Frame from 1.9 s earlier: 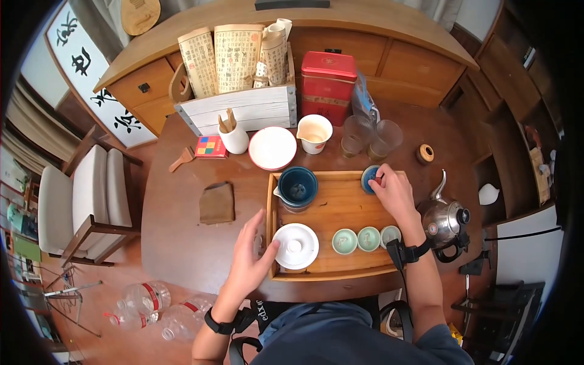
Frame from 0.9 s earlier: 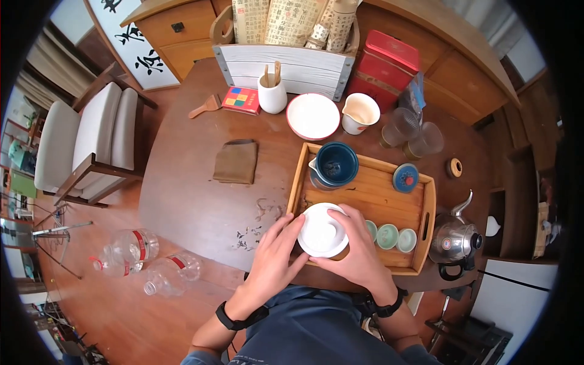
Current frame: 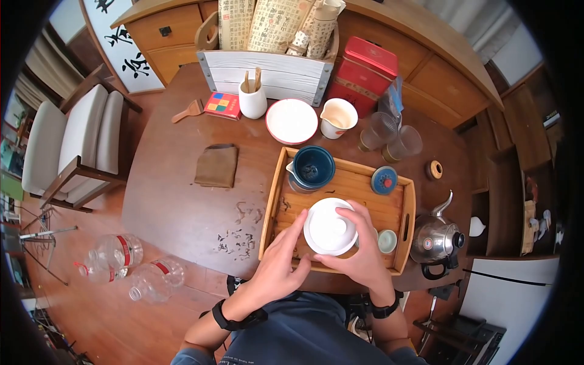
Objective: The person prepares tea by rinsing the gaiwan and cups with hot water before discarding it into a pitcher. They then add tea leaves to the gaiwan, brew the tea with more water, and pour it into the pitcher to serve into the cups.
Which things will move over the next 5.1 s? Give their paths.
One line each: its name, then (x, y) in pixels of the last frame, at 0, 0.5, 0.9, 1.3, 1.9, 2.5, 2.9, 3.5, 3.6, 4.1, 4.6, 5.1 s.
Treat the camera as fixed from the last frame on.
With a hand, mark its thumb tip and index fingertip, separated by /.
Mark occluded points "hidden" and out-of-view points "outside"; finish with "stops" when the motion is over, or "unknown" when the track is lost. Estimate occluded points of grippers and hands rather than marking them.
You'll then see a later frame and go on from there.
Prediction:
white gaiwan lid with knob: (332, 225) (333, 226) (330, 225) (331, 225) (330, 225) (328, 222) (327, 220) stops
left hand: (307, 255)/(302, 209) (305, 257)/(314, 218) (305, 258)/(322, 227) (307, 260)/(324, 226) (309, 260)/(324, 226) (305, 253)/(320, 214) (304, 249)/(311, 207) (306, 249)/(310, 207) stops

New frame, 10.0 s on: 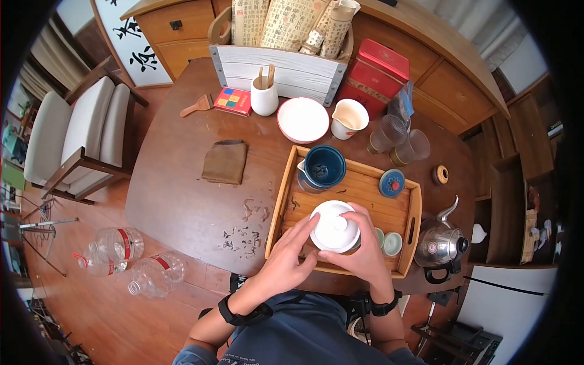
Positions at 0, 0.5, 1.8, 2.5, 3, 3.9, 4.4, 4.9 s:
white gaiwan bowl: (335, 229) (332, 227) (335, 225) (348, 214) (353, 202) (354, 201) (354, 201) (351, 195)
white gaiwan lid with knob: (337, 224) (334, 222) (337, 221) (350, 209) (355, 197) (356, 196) (357, 196) (353, 190)
right hand: (320, 255)/(340, 216) (318, 251)/(337, 213) (320, 251)/(341, 212) (335, 242)/(354, 199) (341, 234)/(356, 182) (340, 232)/(359, 176) (341, 232)/(358, 175) (343, 228)/(350, 170)

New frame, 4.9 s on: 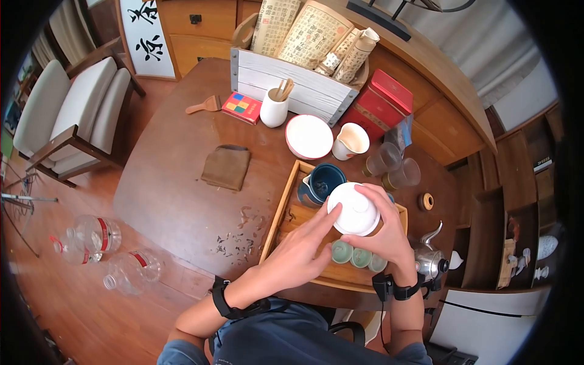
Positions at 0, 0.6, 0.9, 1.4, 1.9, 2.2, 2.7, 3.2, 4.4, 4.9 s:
white gaiwan bowl: (353, 212) (355, 206) (356, 201) (354, 194) (350, 192) (351, 193) (355, 195) (354, 192) hidden (351, 195)
white gaiwan lid with knob: (356, 207) (358, 202) (359, 197) (356, 189) (352, 187) (353, 189) (357, 190) (356, 187) hidden (353, 191)
left hand: (327, 247)/(340, 201) (332, 245)/(342, 199) (334, 243)/(342, 194) (338, 239)/(340, 188) (338, 239)/(337, 187) (338, 240)/(338, 190) (344, 240)/(342, 190) (344, 238)/(341, 189) unknown
right hand: (342, 241)/(354, 189) (348, 237)/(354, 185) (351, 230)/(354, 183) (352, 222)/(351, 180) stops

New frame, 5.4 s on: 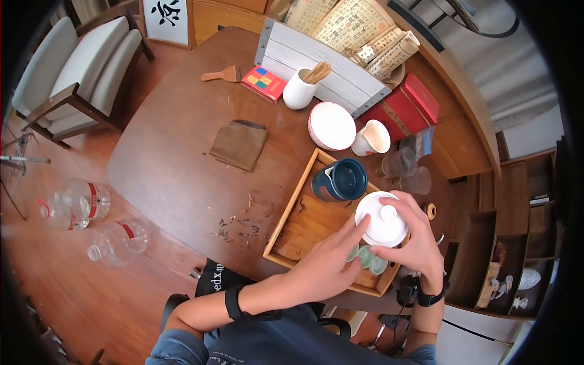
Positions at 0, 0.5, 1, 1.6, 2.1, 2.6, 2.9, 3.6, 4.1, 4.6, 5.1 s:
white gaiwan bowl: (381, 221) (330, 246) (318, 235) stops
white gaiwan lid with knob: (384, 217) (335, 243) (322, 233) (324, 234) (339, 233) (332, 236) (328, 238) (347, 238) (325, 237) (329, 234) (328, 232)
left hand: (357, 260)/(369, 210) (304, 268)/(313, 227) (302, 254)/(301, 213) (297, 244)/(300, 212) (298, 242)/(304, 213) stops
right hand: (372, 251)/(381, 202) (319, 272)/(341, 221) (308, 257)/(332, 213) (316, 244)/(325, 230) (333, 239)/(343, 230) (326, 242)/(335, 231) (322, 239)/(328, 228) (349, 235)/(350, 228) (324, 238)/(328, 227) stops

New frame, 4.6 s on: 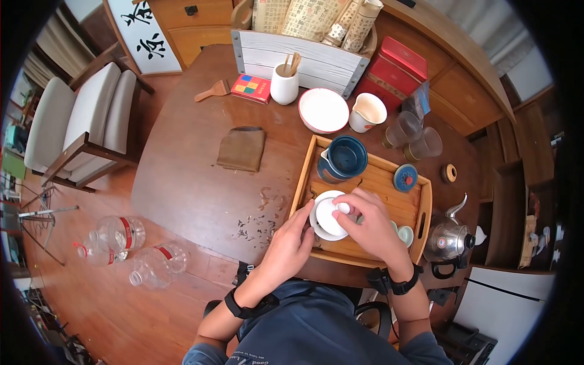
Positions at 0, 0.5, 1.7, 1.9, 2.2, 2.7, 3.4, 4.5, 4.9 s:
right hand: (334, 217)/(335, 207) (334, 216)/(335, 206) (331, 224)/(335, 205) (332, 226)/(337, 203) (336, 225)/(342, 203) stops

